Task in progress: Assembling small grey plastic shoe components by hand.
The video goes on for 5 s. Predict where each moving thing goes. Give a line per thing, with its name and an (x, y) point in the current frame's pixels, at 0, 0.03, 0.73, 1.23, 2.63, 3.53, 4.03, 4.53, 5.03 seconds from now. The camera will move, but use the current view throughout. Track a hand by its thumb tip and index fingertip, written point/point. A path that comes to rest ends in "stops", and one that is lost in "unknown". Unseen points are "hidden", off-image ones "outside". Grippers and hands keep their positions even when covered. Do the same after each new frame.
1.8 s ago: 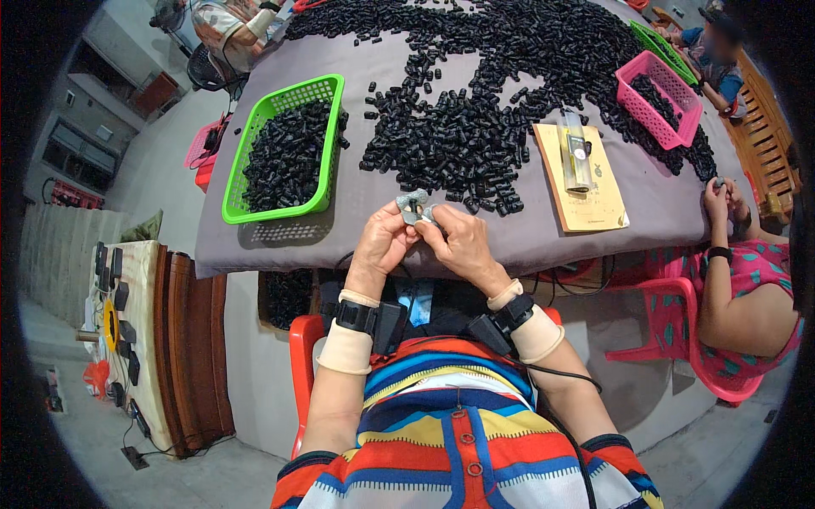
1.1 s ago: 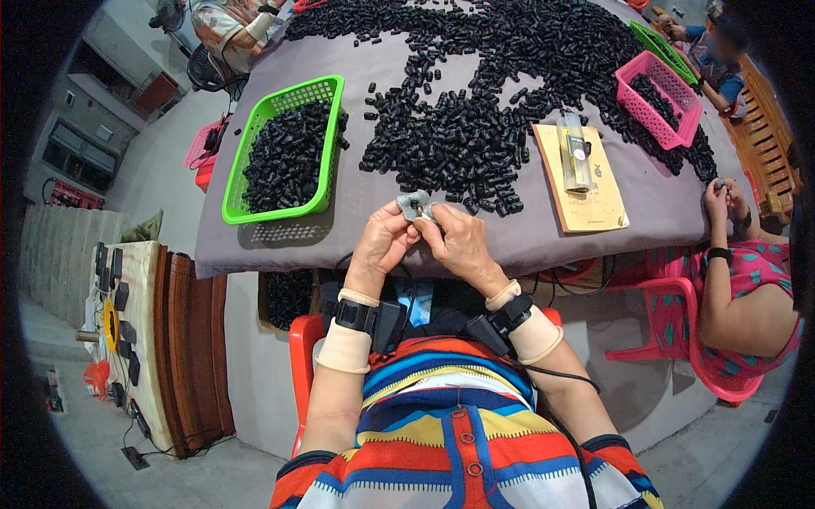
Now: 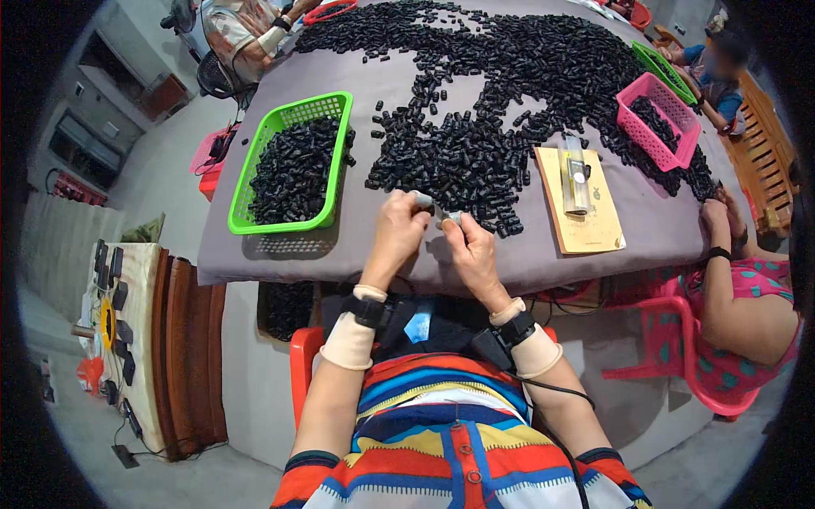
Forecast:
small trimming knife: (444, 218) (445, 218) (446, 217) (432, 226) (446, 224) (444, 226) (430, 233) (424, 234) (423, 232)
small black plastic piece: (429, 209) (430, 210) (434, 221) (421, 220) (430, 226) (427, 226) (419, 222) stops
left hand: (419, 211)/(421, 198) (425, 214)/(426, 201) (422, 226)/(426, 218) (413, 222)/(420, 211) (422, 227)/(428, 216) (421, 239)/(425, 220) (414, 230)/(420, 213) stops
right hand: (447, 222)/(453, 232) (447, 222)/(453, 232) (447, 222)/(455, 232) (434, 234)/(446, 242) (436, 232)/(452, 232) (432, 234)/(450, 233) (432, 240)/(446, 242) stops

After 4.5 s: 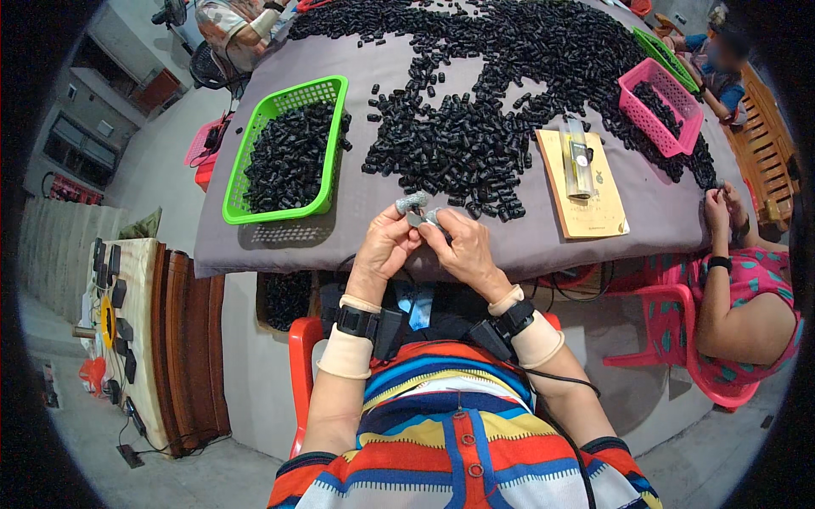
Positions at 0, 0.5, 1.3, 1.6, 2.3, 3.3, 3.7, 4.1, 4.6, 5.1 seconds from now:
small trimming knife: (422, 219) (420, 218) (440, 204) (440, 204) (437, 208) (433, 208) (435, 208) (433, 208) (435, 205) (423, 218)
small black plastic piece: (416, 210) (416, 209) (387, 194) hidden hidden hidden hidden hidden hidden hidden
small black plastic piece: hidden hidden hidden hidden (399, 181) (416, 205) (422, 207) (419, 206) stops
left hand: (412, 214)/(419, 197) (411, 215)/(420, 200) (388, 198)/(389, 184) (336, 158)/(327, 145) (405, 191)/(400, 179) (412, 211)/(417, 195) (425, 212)/(426, 202) (417, 209)/(424, 197) (411, 209)/(416, 201) (407, 215)/(413, 197)
right hand: (425, 226)/(441, 229) (425, 226)/(438, 228) (440, 213)/(451, 222) (440, 213)/(450, 220) (437, 215)/(449, 224) (435, 215)/(445, 223) (437, 218)/(445, 222) (436, 216)/(444, 221) (438, 214)/(447, 221) (426, 226)/(439, 226)

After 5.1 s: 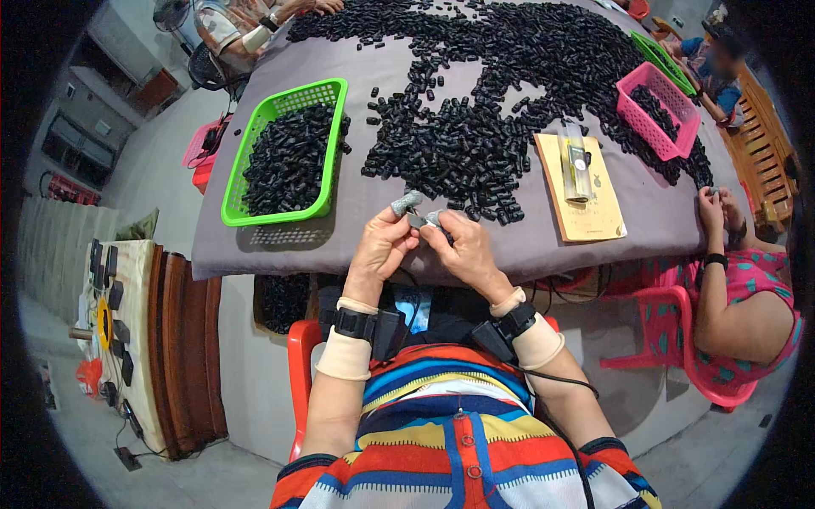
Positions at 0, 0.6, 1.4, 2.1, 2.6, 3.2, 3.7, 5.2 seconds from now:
left hand: (407, 218)/(413, 200) (407, 220)/(416, 200) (410, 216)/(418, 201) (413, 219)/(421, 204) (413, 217)/(421, 203) (347, 178)/(347, 161) (393, 182)/(394, 171) (411, 212)/(419, 202)

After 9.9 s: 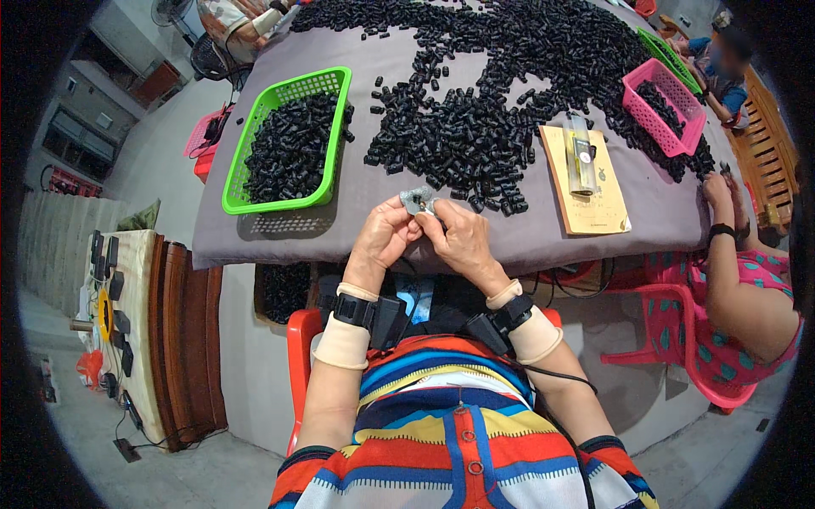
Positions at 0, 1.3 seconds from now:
left hand: (413, 205)/(422, 195) (396, 179)/(400, 166)

